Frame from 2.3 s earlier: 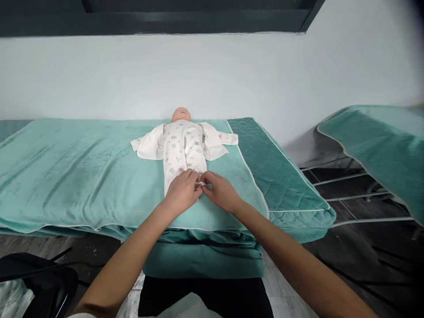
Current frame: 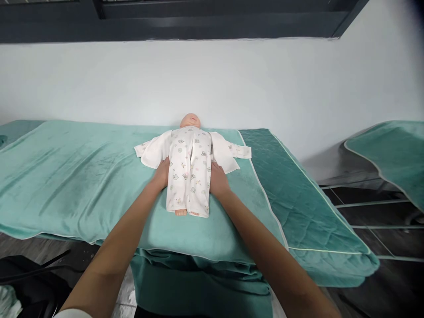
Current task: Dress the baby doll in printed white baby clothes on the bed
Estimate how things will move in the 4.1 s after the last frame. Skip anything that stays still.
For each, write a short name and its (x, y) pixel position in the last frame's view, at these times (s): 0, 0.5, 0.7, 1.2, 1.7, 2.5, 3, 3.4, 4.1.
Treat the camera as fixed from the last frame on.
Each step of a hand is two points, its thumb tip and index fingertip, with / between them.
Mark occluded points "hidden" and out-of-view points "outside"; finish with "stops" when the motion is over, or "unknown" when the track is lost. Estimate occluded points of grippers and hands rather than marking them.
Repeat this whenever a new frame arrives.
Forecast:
printed white baby shirt: (191, 137) (192, 137) (190, 138) (191, 140) (191, 142) (184, 142) (189, 129) (191, 129) (193, 145)
left hand: (180, 169)/(181, 160) (179, 170)/(180, 168) (173, 179)/(172, 182) (152, 164)/(152, 159) (149, 163)/(144, 160) (150, 162)/(150, 162) (174, 147)/(175, 153) (190, 139)/(192, 147) (189, 126)/(189, 129)
right hand: (204, 172)/(202, 168) (204, 176)/(204, 177) (208, 178)/(208, 181) (234, 163)/(236, 161) unknown

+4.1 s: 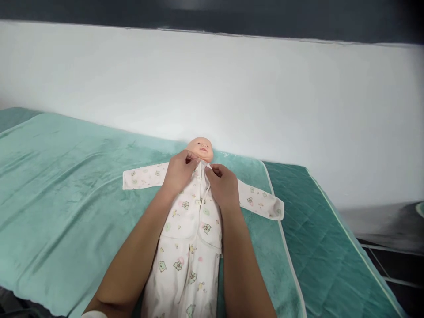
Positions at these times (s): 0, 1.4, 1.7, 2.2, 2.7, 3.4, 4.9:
left hand: (197, 161)/(197, 164) (195, 168)/(198, 165) (196, 169)/(198, 167) (195, 168)/(200, 167) (195, 165)/(199, 165) (192, 166)/(203, 166) (196, 185)/(196, 188)
right hand: (207, 168)/(205, 170) (199, 174)/(201, 169) (205, 172)/(202, 171) (207, 174)/(199, 173) (208, 172)/(200, 170) (210, 173)/(200, 170) (199, 192)/(204, 196)

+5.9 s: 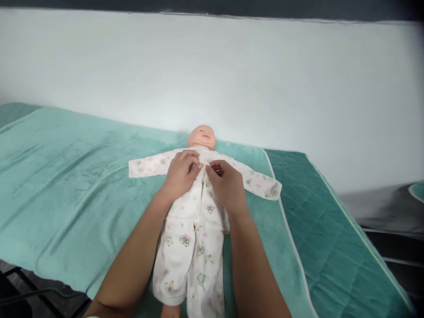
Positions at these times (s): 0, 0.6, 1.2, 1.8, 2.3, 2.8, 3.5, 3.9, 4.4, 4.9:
left hand: (200, 164)/(199, 170) (201, 165)/(203, 171) (202, 166)/(203, 173) (202, 169)/(204, 170) (204, 189)/(200, 191) (209, 188)/(203, 190) (211, 187)/(204, 189) (208, 187)/(205, 189) (207, 187)/(202, 190) (204, 190)/(203, 189)
right hand: (207, 167)/(207, 169) (207, 169)/(207, 167) (201, 174)/(202, 167) (205, 193)/(207, 193) (209, 188)/(220, 200) (208, 181)/(208, 191) (210, 180)/(213, 195) (211, 178)/(214, 190) (210, 177)/(213, 190) (207, 177)/(211, 190)

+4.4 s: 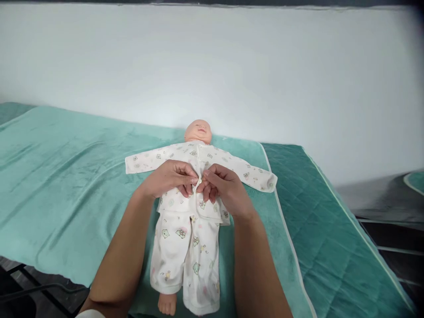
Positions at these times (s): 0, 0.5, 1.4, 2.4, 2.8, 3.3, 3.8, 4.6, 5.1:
left hand: (200, 180)/(196, 183) (198, 182)/(196, 181) (198, 183)/(194, 178) (201, 182)/(194, 187) (190, 160)/(192, 162) (194, 152)/(201, 143) (194, 153)/(201, 146) (195, 154)/(203, 148) (177, 157)/(179, 149)
right hand: (203, 169)/(206, 182) (200, 170)/(204, 182) (196, 175)/(201, 181) (196, 173)/(199, 178) (211, 165)/(211, 170) (197, 162)/(197, 150) (199, 156)/(197, 148) (203, 157)/(202, 147) (220, 163)/(222, 153)

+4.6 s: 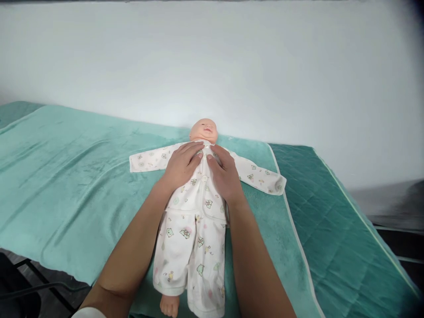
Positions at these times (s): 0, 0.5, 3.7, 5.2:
left hand: (201, 154)/(209, 147) (182, 156)/(184, 148) outside/(205, 277) outside
right hand: (210, 156)/(208, 147) (227, 163)/(228, 153) outside/(225, 314) (285, 263)/(309, 238)

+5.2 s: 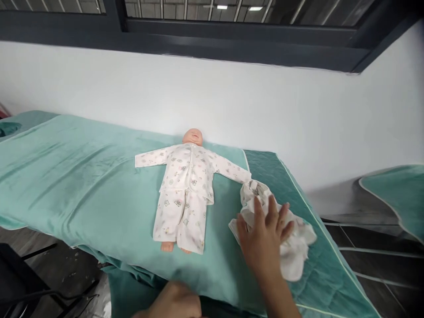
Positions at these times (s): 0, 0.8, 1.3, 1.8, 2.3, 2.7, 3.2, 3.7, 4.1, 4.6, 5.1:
crumpled bundle of white baby clothes: (275, 228) (244, 176) stops
left hand: outside (189, 146)/(193, 144) (188, 146)/(194, 145) (188, 148)/(197, 147) (188, 148)/(197, 147) (188, 155)/(193, 152) (188, 155)/(194, 153) (189, 155)/(194, 153) (190, 156)/(192, 155) (192, 156)/(196, 158) (191, 165)/(191, 167)
right hand: (240, 215)/(253, 198) (195, 150)/(193, 147) (195, 151)/(191, 146) (195, 151)/(195, 142) (195, 151)/(195, 144) (196, 151)/(196, 153) (199, 159)/(194, 156) (196, 160)/(190, 155) (195, 160)/(189, 155) (200, 158)/(196, 160) (196, 160)/(195, 167)

